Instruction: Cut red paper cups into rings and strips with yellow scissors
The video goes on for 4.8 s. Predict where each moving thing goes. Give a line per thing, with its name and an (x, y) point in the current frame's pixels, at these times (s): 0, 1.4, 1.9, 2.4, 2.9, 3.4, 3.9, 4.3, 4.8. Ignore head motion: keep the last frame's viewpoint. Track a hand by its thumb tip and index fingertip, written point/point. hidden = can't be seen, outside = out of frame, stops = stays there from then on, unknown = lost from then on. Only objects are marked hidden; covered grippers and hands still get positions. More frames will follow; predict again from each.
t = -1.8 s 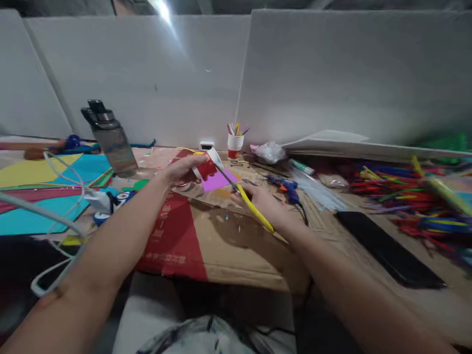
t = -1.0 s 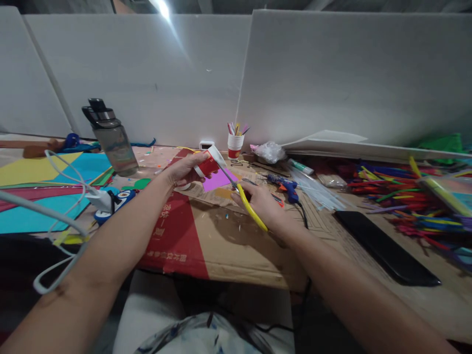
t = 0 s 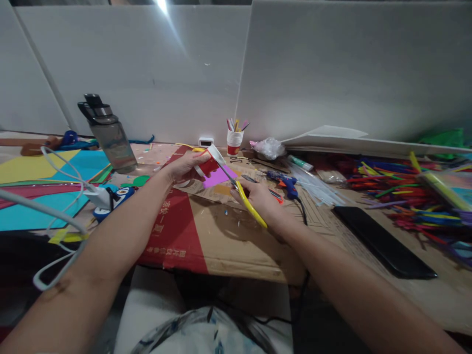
left hand: (212, 155)/(215, 161) (214, 165)/(216, 168) (215, 164)/(217, 167) (221, 183)/(220, 174) (220, 183)/(219, 175) stops

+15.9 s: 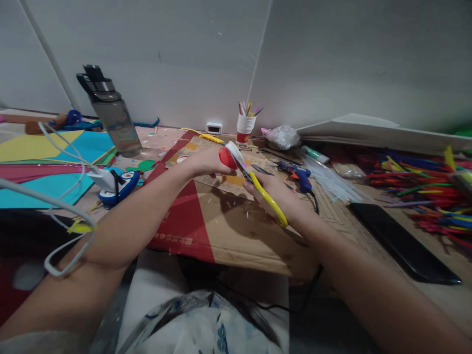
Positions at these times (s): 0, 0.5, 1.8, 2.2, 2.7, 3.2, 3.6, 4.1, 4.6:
left hand: (237, 175)/(236, 164) (238, 172)/(237, 166) (238, 172)/(235, 164) (237, 165)/(231, 162) (237, 173)/(235, 167) (237, 172)/(234, 164) (235, 172)/(233, 166) (234, 173)/(230, 166) (237, 170)/(233, 165)

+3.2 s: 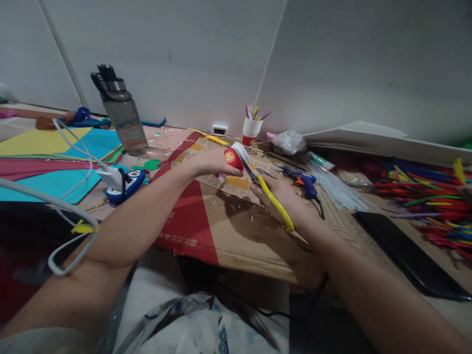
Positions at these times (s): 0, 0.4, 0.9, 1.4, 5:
yellow-handled scissors: (262, 182) (260, 182) (260, 183) (259, 182) (257, 163)
red paper cup: (235, 158) (231, 159) (231, 158) (231, 160) (238, 176)
left hand: (244, 175)/(240, 167) (242, 174)/(239, 168) (240, 175)/(237, 168) (244, 173)/(239, 168) (218, 139)/(212, 145)
right hand: (250, 186)/(254, 193) (250, 189)/(256, 195) (252, 188)/(253, 194) (250, 189)/(249, 190) (243, 170)/(247, 168)

